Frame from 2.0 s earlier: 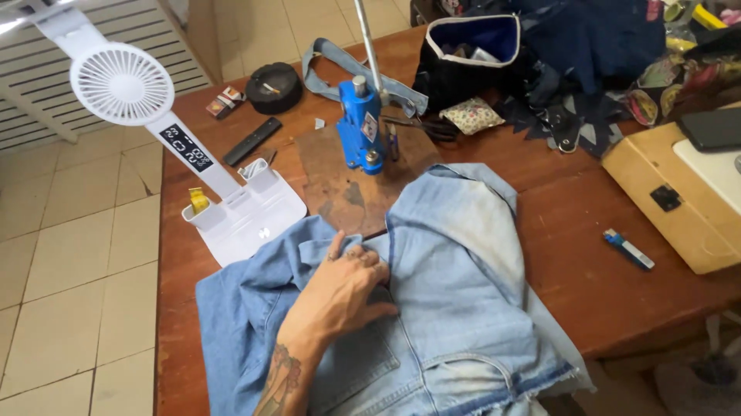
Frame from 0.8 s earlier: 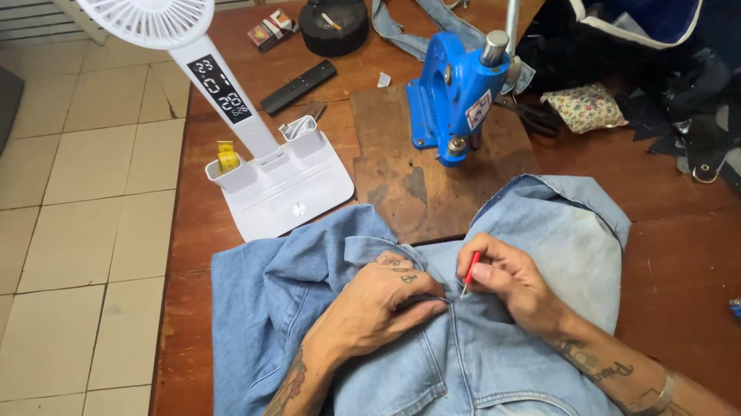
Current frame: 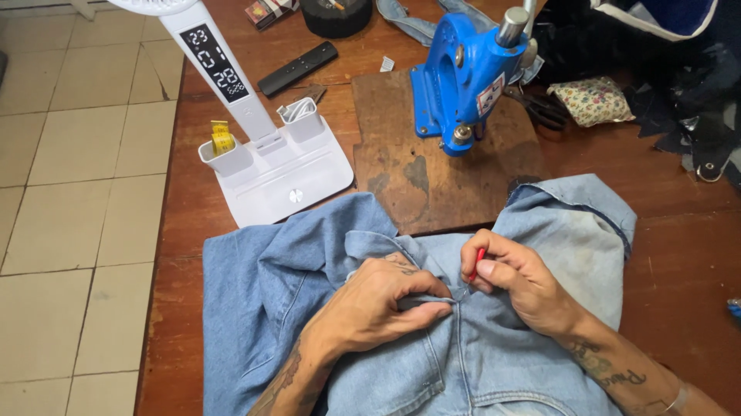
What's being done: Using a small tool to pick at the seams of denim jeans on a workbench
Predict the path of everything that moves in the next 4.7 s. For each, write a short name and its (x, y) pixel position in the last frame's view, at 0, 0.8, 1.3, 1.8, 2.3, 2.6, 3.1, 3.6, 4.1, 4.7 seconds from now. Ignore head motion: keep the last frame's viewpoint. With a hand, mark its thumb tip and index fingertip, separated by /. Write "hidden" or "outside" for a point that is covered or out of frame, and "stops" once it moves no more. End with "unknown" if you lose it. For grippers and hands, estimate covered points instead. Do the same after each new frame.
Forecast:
light blue denim jeans: (480, 318) (486, 327) (488, 326) (484, 330) (481, 329) (481, 329) (483, 329) (485, 331) stops
red seam ripper: (476, 266) (471, 284) (480, 279) (494, 282) (527, 344) (522, 341) (516, 340) (473, 354) (542, 366) (525, 356)
left hand: (447, 310)/(445, 304) (451, 312)/(457, 309) (450, 312)/(451, 308) (453, 323)/(441, 316) (455, 350)/(442, 340) (456, 349)/(442, 339) (455, 346)/(439, 337) (460, 360)/(445, 356) (453, 357)/(438, 343) (452, 352)/(436, 341)
right hand: (477, 263)/(469, 275) (474, 256)/(470, 286) (495, 250)/(478, 272) (500, 289)/(485, 281) (504, 349)/(498, 333) (495, 345)/(493, 329) (489, 343)/(489, 327) (471, 367)/(479, 350) (515, 367)/(510, 346) (494, 353)/(496, 335)

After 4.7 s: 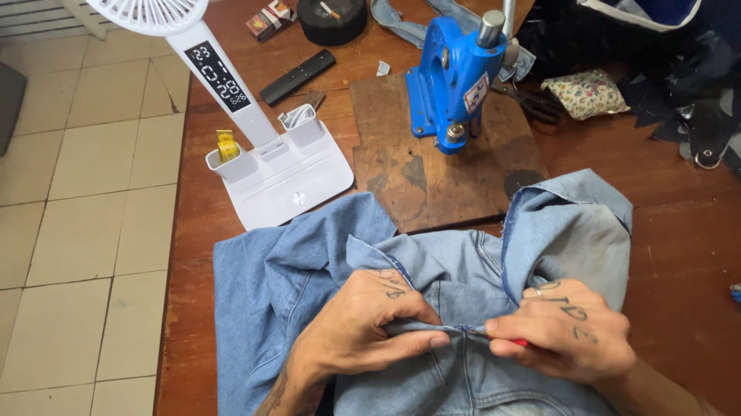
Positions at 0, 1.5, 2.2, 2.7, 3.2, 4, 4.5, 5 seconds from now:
light blue denim jeans: (484, 321) (486, 321) (490, 327) (506, 324) (499, 329) (501, 346) stops
red seam ripper: (519, 342) (524, 338) (529, 328) hidden hidden (530, 342) (542, 320) (526, 326)
left hand: (448, 340)/(433, 331) (444, 339)/(428, 329) (471, 349)/(464, 312) (484, 314)/(446, 315) (489, 325)/(449, 324) (472, 334)/(443, 345) (467, 333)/(447, 342) (464, 328)/(440, 341)
right hand: (489, 340)/(490, 323) (496, 342)/(494, 324) (518, 330)/(517, 308) (553, 289)/(557, 264) (494, 293)/(493, 276) (513, 350)/(505, 330) (512, 329)/(505, 310) (503, 333)/(501, 314)

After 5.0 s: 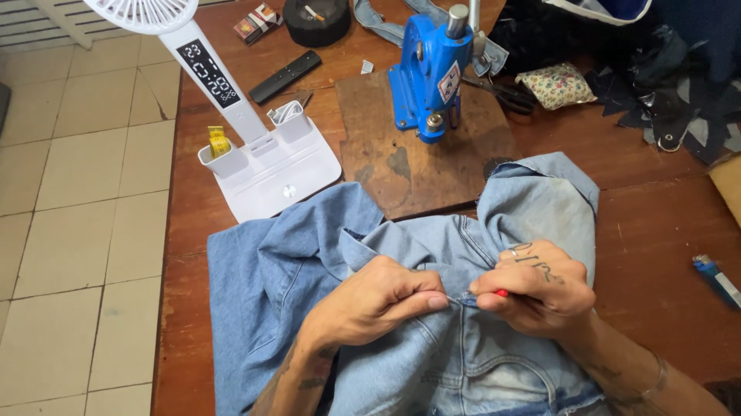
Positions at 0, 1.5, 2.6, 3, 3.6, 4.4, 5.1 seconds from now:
red seam ripper: (499, 294) (471, 289) (496, 280) (493, 283) (490, 287) (486, 308) (520, 246)
left hand: (443, 300)/(423, 316) (436, 293)/(417, 310) (439, 294)/(413, 311) (440, 293)/(408, 309) (438, 294)/(407, 308) (437, 293)/(407, 310) (455, 283)/(458, 272)
right hand: (478, 300)/(477, 286) (456, 294)/(456, 285) (478, 289)/(478, 286) (475, 295)/(474, 285) (470, 299)/(469, 286) (463, 314)/(465, 296) (509, 249)/(501, 245)

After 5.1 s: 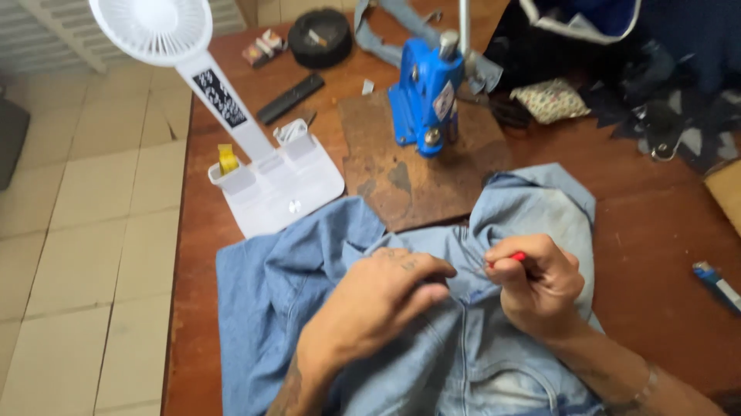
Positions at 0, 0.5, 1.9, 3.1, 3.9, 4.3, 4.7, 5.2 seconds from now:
light blue denim jeans: (477, 318) (471, 302) (456, 294) (445, 294) stops
red seam ripper: (514, 258) (469, 213) (470, 256) (436, 264) (450, 252) (426, 268) (462, 245) (453, 252)
left hand: (450, 293)/(455, 283) (431, 273)/(426, 280) (423, 284)/(418, 287) (416, 272)/(398, 289) (416, 272)/(399, 288) (414, 268)/(402, 286) (417, 272)/(406, 286) (416, 274)/(403, 288)
right hand: (503, 261)/(496, 257) (462, 210)/(462, 205) (462, 260)/(448, 260) (425, 262)/(425, 266) (436, 252)/(436, 265) (412, 268)/(414, 269) (441, 242)/(447, 261) (437, 254)/(442, 270)

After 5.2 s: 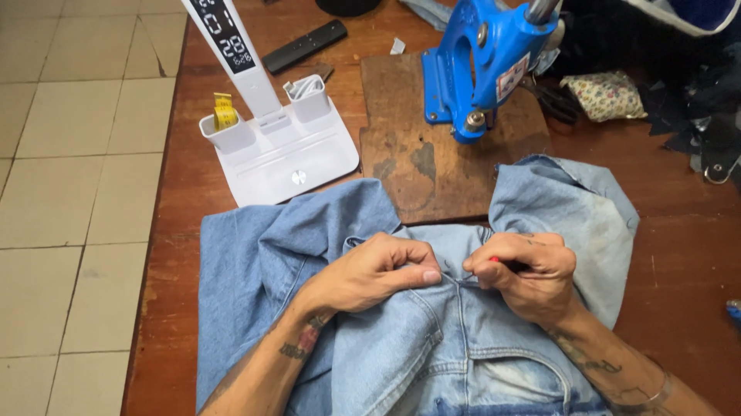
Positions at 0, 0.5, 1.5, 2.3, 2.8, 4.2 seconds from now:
light blue denim jeans: (475, 305) (475, 303) (472, 304) (475, 304) (475, 303) (501, 316)
red seam ripper: (493, 260) (499, 263) (461, 279) (492, 259) (495, 255) hidden
left hand: (441, 276)/(423, 288) (441, 273)/(424, 288) (438, 272)/(421, 288) (437, 276)/(419, 289) (437, 273)/(419, 288) (485, 298)/(458, 302)
right hand: (476, 260)/(474, 277) (477, 266)/(472, 272) (449, 278)/(448, 277) (474, 262)/(466, 270) (491, 250)/(479, 258) (566, 215)/(555, 202)

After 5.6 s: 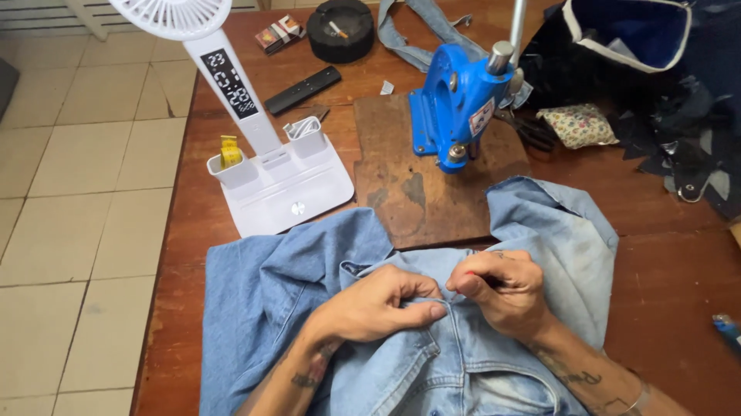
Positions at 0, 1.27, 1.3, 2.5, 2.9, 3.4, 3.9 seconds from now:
red seam ripper: (468, 275) (468, 277) (468, 276) (477, 273) (467, 276) (444, 275) (489, 247)
left hand: (442, 312)/(426, 322) (439, 309)/(414, 320) (439, 309)/(414, 321) (437, 304)/(407, 317) (434, 302)/(410, 317) (435, 298)/(399, 306) (453, 317)/(440, 322)
right hand: (461, 280)/(455, 287) (457, 284)/(452, 289) (457, 284)/(451, 289) (467, 279)/(456, 281) (455, 282)/(446, 287) (437, 280)/(434, 269) (495, 262)/(494, 255)

